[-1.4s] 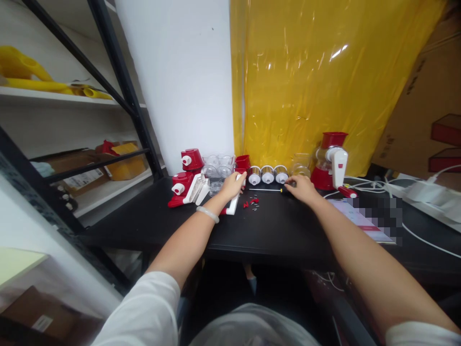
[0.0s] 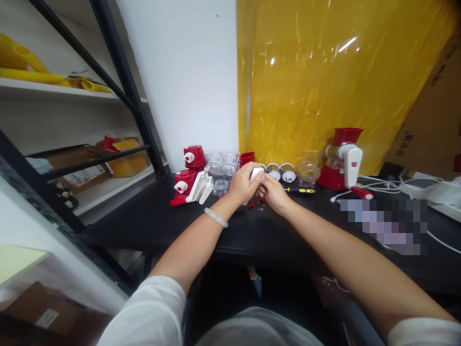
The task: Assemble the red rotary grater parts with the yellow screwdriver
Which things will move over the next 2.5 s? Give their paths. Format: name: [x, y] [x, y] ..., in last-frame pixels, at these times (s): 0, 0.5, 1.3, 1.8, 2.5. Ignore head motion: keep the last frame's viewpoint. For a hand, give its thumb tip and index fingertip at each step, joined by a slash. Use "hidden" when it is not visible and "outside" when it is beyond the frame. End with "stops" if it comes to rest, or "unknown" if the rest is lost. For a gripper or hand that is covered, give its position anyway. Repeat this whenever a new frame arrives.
white crank arm with red grip: [253, 183] [235, 185] [237, 206] stops
white crank cover plate: [258, 175] [269, 176] [265, 188] [263, 190] [223, 154]
left hand: [262, 172]/[262, 171] [236, 155]/[238, 160] [249, 178]/[243, 186] [252, 183]/[245, 191] [226, 162]/[225, 161]
right hand: [258, 174]/[262, 184] [278, 165]/[283, 174] [271, 171]/[278, 179] [268, 173]/[275, 181] [271, 167]/[273, 180]

